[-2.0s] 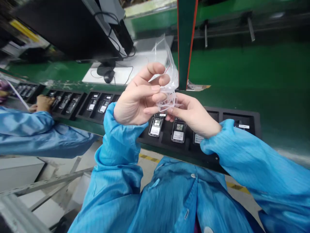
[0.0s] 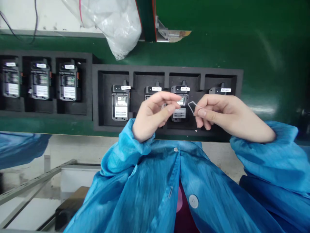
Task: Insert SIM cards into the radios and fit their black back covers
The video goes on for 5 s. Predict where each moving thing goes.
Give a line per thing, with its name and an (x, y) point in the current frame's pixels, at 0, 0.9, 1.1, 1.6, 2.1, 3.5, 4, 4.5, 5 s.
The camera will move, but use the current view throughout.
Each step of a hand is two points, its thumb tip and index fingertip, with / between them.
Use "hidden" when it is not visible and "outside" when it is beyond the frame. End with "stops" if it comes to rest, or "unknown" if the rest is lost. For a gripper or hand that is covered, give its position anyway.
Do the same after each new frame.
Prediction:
bunch of white rubber gaskets: (165, 106) (140, 98) (144, 103) (147, 102) (150, 103) (135, 93) (147, 111) (141, 116) (146, 115)
single white rubber gasket: (192, 107) (181, 107) (178, 102) (178, 101) (179, 101) (180, 101) (177, 101) (179, 102) (180, 101)
left hand: (176, 107)/(180, 99) (166, 112)/(168, 104) (167, 121)/(171, 113) (171, 119)/(175, 104) (172, 120)/(176, 104) (168, 114)/(167, 98) (139, 116)/(145, 96) (131, 117)/(139, 102) (133, 117)/(142, 105)
right hand: (195, 114)/(199, 118) (187, 108)/(186, 109) (183, 102)/(183, 103) (181, 97)/(183, 100) (189, 101)/(188, 93) (183, 113)/(179, 98) (183, 111)/(183, 95) (182, 114)/(177, 101) (183, 111)/(177, 98)

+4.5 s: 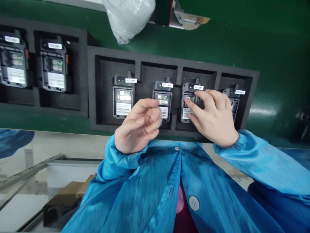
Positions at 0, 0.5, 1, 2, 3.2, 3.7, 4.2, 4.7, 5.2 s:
bunch of white rubber gaskets: (158, 119) (162, 118) (164, 121) (160, 125) (104, 103) (124, 100) (125, 101) (128, 94) (130, 89)
single white rubber gasket: hidden hidden hidden hidden (160, 106) (161, 100) stops
left hand: (145, 120)/(157, 102) (146, 119)/(159, 106) (143, 123)/(159, 108) (140, 124)/(152, 117) (131, 116)/(144, 112) (150, 121)/(156, 105) (154, 121)/(156, 104) (157, 118)/(156, 100) (159, 113)/(157, 95)
right hand: (191, 115)/(188, 101) (193, 112)/(188, 97) (199, 117)/(197, 105) (178, 119)/(176, 113) (169, 104)/(168, 107) (171, 93)/(171, 96) (170, 95)/(169, 93) (176, 112)/(168, 102) (179, 106)/(168, 97)

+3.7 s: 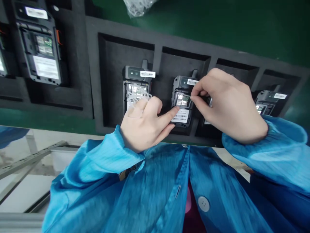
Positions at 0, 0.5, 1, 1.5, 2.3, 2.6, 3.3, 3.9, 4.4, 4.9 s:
bunch of white rubber gaskets: (138, 98) (140, 100) (144, 91) (146, 85) (146, 125) (157, 137) (126, 141) (113, 136) (63, 123) (9, 120)
single white rubber gasket: hidden hidden hidden hidden hidden hidden (160, 123) (138, 141) (98, 117) (129, 101)
left hand: (169, 125)/(177, 106) (173, 126)/(177, 105) (178, 123)/(177, 100) (180, 117)/(179, 94) (126, 133)/(143, 147) (112, 121)/(128, 137) (98, 131)/(137, 115) (140, 145)/(123, 122) (5, 120)/(43, 93) (65, 131)/(98, 114)
right hand: (200, 93)/(197, 96) (199, 97)/(195, 93) (201, 117)/(192, 104) (207, 111)/(193, 97) (202, 117)/(192, 106) (169, 134)/(165, 130) (165, 136)/(153, 110) (143, 138)/(148, 139) (133, 110)/(135, 115) (141, 97)/(144, 103)

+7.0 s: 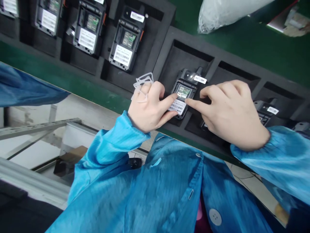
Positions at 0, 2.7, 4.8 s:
bunch of white rubber gaskets: (143, 86) (158, 83) (294, 153)
black foam tray with radios: (237, 107) (249, 130) (305, 137)
left hand: (176, 114)/(174, 94) (190, 117)/(193, 93) outside/(307, 172)

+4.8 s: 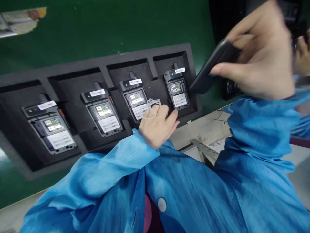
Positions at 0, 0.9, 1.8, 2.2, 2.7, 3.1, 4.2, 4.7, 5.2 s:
bunch of white rubber gaskets: (153, 107) (146, 100) (150, 96) (150, 96) (152, 95) (152, 95) (160, 85) (83, 112) (102, 112)
black back cover: (213, 68) (199, 80) (184, 88) (179, 90) (180, 92) (180, 91) (179, 93) stops
black back cover: hidden hidden hidden hidden hidden hidden (254, 13) (218, 38) (154, 84)
left hand: (176, 120)/(175, 111) (178, 112)/(170, 99) (176, 110)/(168, 105) (176, 110)/(168, 105) (176, 110)/(169, 104) (176, 109)/(169, 105) (181, 108)/(179, 84) (132, 116)/(126, 99) (141, 125)/(127, 104)
right hand: (216, 78)/(234, 35) (205, 82)/(205, 64) unknown

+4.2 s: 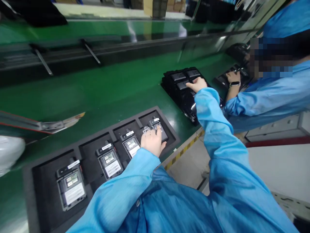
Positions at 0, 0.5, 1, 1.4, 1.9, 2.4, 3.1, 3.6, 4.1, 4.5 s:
bunch of white rubber gaskets: (147, 130) (98, 162) (109, 160) (109, 160) (111, 161) (111, 160) (112, 152) (104, 155) (103, 158) (107, 152)
black back cover: (184, 85) (168, 101) (139, 133) (129, 149) (130, 148) (133, 147) (136, 148) (131, 149) (128, 151) (125, 150)
black handheld radio: (131, 146) (131, 146) (131, 146) (131, 146) (131, 146) (131, 146) (134, 145) (130, 147) (127, 148) (124, 147)
left hand: (165, 141)/(158, 126) (130, 156)/(125, 146) (138, 162)/(126, 149) (137, 161)/(125, 149) (137, 161)/(126, 150) (137, 161)/(126, 150) (141, 160)/(126, 139) (136, 163)/(119, 143) (132, 164)/(119, 145) (126, 155)/(113, 142)

